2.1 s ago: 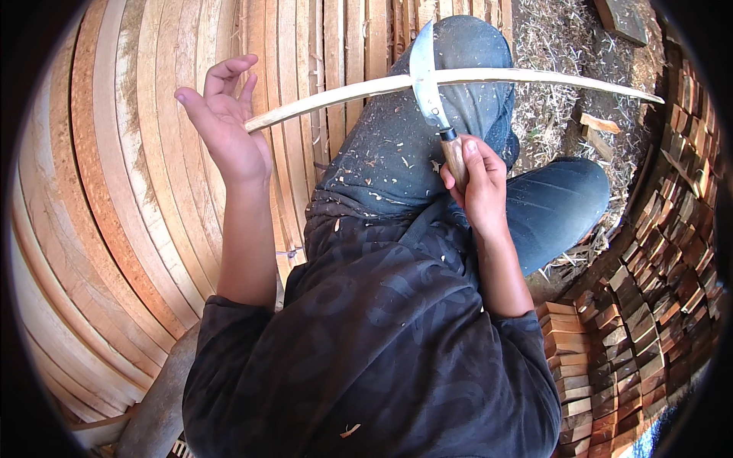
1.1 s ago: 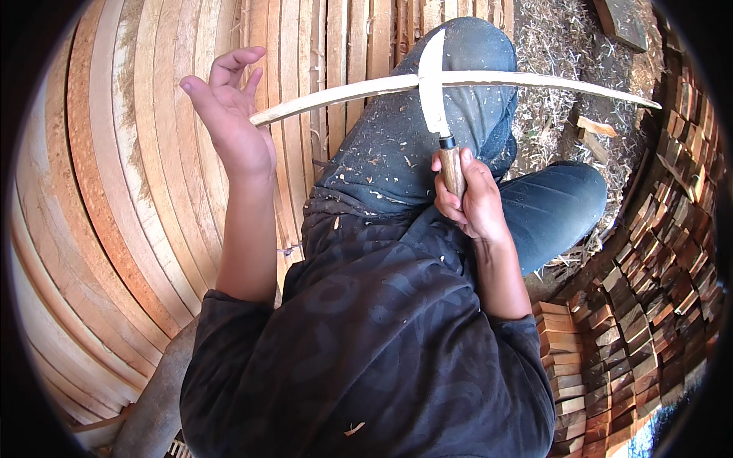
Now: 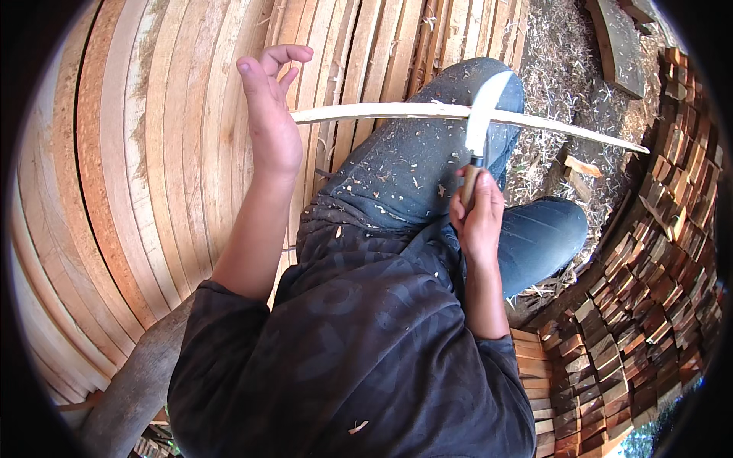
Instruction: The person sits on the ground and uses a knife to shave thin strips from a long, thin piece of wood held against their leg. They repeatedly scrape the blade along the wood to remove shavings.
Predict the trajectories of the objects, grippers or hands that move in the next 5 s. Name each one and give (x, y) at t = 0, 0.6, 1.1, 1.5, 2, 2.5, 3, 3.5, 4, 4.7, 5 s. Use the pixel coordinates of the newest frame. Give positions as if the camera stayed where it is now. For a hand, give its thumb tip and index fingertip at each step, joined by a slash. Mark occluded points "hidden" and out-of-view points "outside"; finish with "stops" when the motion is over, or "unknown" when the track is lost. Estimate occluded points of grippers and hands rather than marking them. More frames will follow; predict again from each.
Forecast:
curved knife with wooden handle: (475, 141) (484, 139) (451, 144) (443, 145) (441, 148) (468, 149) (448, 152) (440, 147) (483, 129) (437, 157) (430, 156)
long thin wooden stick: (467, 112) (486, 112) (475, 111) (474, 112) (481, 114) (475, 114) stops
left hand: (231, 66)/(305, 54) (244, 70)/(309, 63) (249, 67)/(312, 62) (246, 69)/(310, 62) (244, 68)/(310, 62) (240, 67)/(310, 61) stops
right hand: (476, 178)/(447, 183) (500, 175)/(466, 174) (476, 174)/(443, 183) (460, 173)/(429, 184) (473, 174)/(444, 179) (486, 178)/(453, 191) (466, 178)/(431, 197) (463, 175)/(430, 195) (487, 166)/(454, 168) (463, 185)/(435, 192) (453, 186)/(428, 193)

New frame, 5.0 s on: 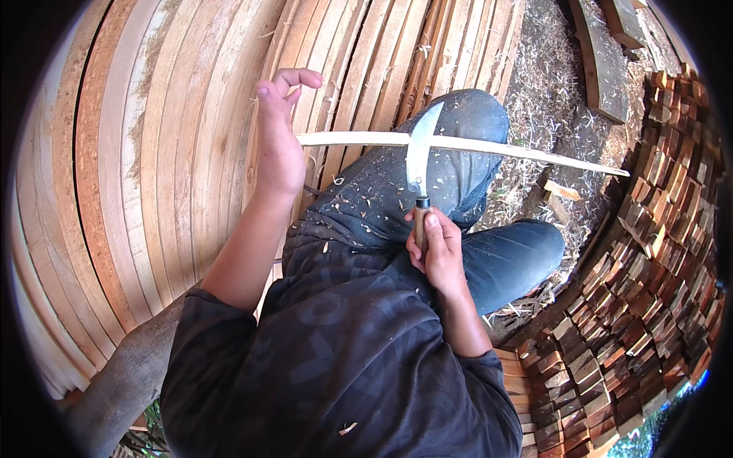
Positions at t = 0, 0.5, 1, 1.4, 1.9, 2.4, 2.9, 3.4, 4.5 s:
curved knife with wooden handle: (417, 179) (415, 177) (413, 176) (451, 163) (421, 173) (401, 185) (403, 179) (413, 171) (492, 191)
long thin wooden stick: (460, 143) (459, 144) (452, 143) (450, 142) (438, 142) (439, 144) (438, 142) (448, 145) (519, 159)
left hand: (251, 86)/(316, 82) (251, 86)/(316, 82) (233, 105)/(311, 78) (216, 130)/(307, 80) (217, 134)/(310, 79) (215, 137)/(310, 78) (210, 141)/(307, 78) (194, 116)/(279, 76) (349, 157)/(338, 148)
right hand: (437, 208)/(413, 213) (441, 203)/(415, 209) (439, 200)/(412, 209) (446, 199)/(417, 204) (432, 206)/(404, 213) (428, 213)/(399, 220) (436, 206)/(405, 218) (427, 204)/(396, 219) (485, 213)/(481, 212)

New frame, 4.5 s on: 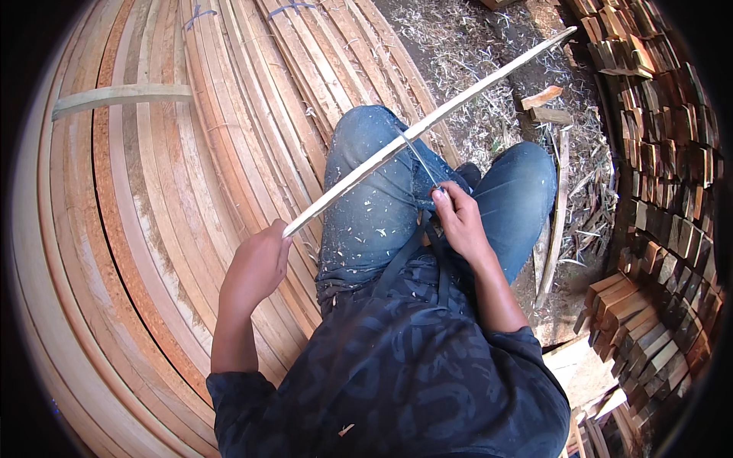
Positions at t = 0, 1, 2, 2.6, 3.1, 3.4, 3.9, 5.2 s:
curved knife with wooden handle: (426, 171) (390, 217) (421, 218) (536, 191) (439, 206) (431, 205) (417, 205) (558, 158)
long thin wooden stick: (417, 129) (429, 170) (416, 189) (419, 205) (429, 177) (428, 176) (428, 183) (427, 188)
left hand: (289, 238)/(282, 236) (323, 275)/(312, 279) (329, 288)/(318, 293) (328, 300)/(316, 305) (323, 293)/(312, 302) (324, 290)/(311, 299) (326, 296)/(314, 302) (323, 303)/(313, 308)
right hand: (432, 194)/(435, 193) (412, 231)/(441, 234) (430, 245)/(462, 247) (516, 205)/(533, 225) (447, 222)/(481, 223) (438, 232)/(471, 234) (440, 223)/(475, 225) (557, 176)/(568, 191)

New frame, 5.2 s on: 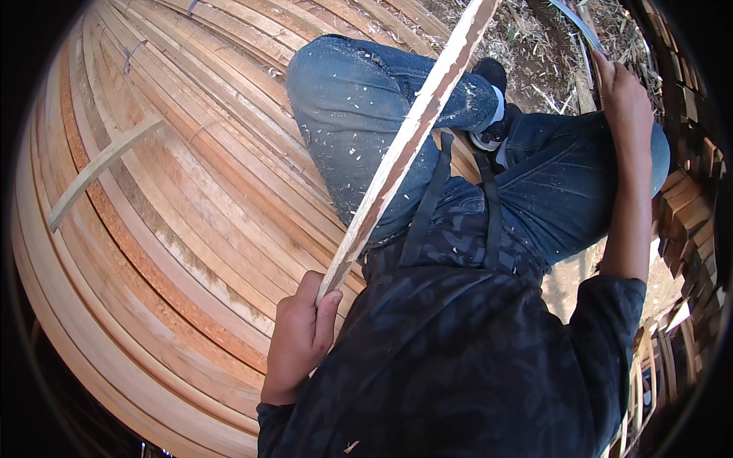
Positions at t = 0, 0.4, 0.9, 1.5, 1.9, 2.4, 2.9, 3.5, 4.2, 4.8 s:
curved knife with wooden handle: (588, 33) (403, 134) (451, 78) (455, 59) (520, 23) (609, 30) (617, 29) (522, 15) (482, 8) (473, 14)
long thin wooden stick: (424, 110) (446, 90) (432, 75) (432, 85) (442, 87) (453, 104) (425, 105) (407, 89) (420, 79) (419, 77)
left hand: (335, 290)/(327, 296) (349, 275)/(347, 285) (342, 249)/(339, 274) (337, 254)/(335, 281) (346, 267)/(346, 291) (349, 290)/(352, 311) (332, 277)/(321, 287) (336, 251)/(321, 258) (337, 247)/(324, 259) (342, 243)/(324, 256)
right hand: (594, 57)/(612, 76) (445, 153)/(468, 133) (481, 106)/(497, 106) (501, 76)/(509, 73) (550, 51)/(555, 52) (615, 52)/(622, 56) (610, 39)/(619, 45) (533, 29)/(543, 32) (517, 23)/(526, 25) (519, 26)/(527, 31)

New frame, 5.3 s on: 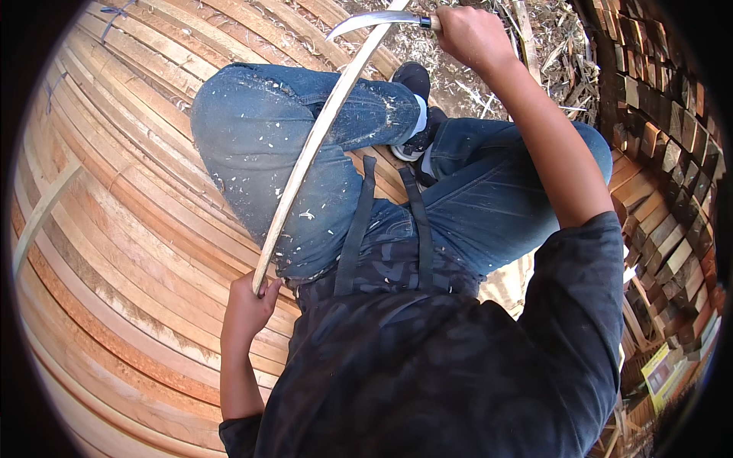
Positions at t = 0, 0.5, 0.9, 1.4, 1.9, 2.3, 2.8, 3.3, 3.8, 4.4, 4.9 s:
curved knife with wooden handle: (399, 17) (425, 6) outside (404, 14) (340, 94) (394, 53) (383, 63) (389, 55) (359, 84) (380, 48) (377, 57)
long thin wooden stick: (341, 89) (355, 80) (360, 85) (313, 95) (299, 109) (305, 106) (305, 109) (303, 114) (301, 117) (302, 116) (311, 106)
left hand: (279, 282)/(264, 296) (281, 284)/(269, 293) (281, 282)/(272, 289) (243, 275)/(233, 287) (244, 254)/(237, 261) (244, 255)/(239, 262) (245, 253)/(240, 257) stops
right hand: (459, 20)/(466, 26) (472, 4)/(479, 10) (530, 12)/(542, 14) (421, 43)/(414, 58) (369, 107)/(374, 137) (372, 122)/(395, 124) (369, 119)/(394, 124) (368, 116)/(392, 124) (365, 129)/(381, 128) (360, 111)/(381, 123) (364, 117)/(385, 126)

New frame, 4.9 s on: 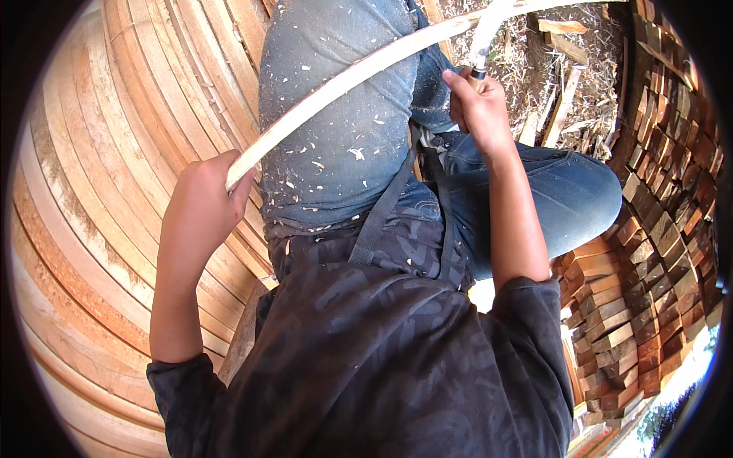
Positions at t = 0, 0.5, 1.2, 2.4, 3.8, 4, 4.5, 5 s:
curved knife with wooden handle: (482, 44) (470, 43) (429, 67) (413, 76) (456, 57) (450, 72) (474, 73) (474, 72)
long thin wooden stick: (407, 45) (405, 44) (402, 45) (399, 51) (394, 56) (379, 68) (377, 69) (373, 73)
left hand: (250, 168)/(238, 174) (252, 167)/(238, 173) (252, 167)/(236, 172) (253, 168)/(242, 170) (257, 176)/(237, 175) (237, 198)/(208, 204) (222, 205)/(209, 223) (222, 202)/(209, 223)
right hand: (436, 85)/(452, 105) (436, 84)/(456, 104) (423, 99)/(437, 108) (418, 112)/(421, 107) (427, 102)/(434, 101) (422, 119)/(431, 118) (414, 126)/(423, 127) (421, 120)/(429, 121)

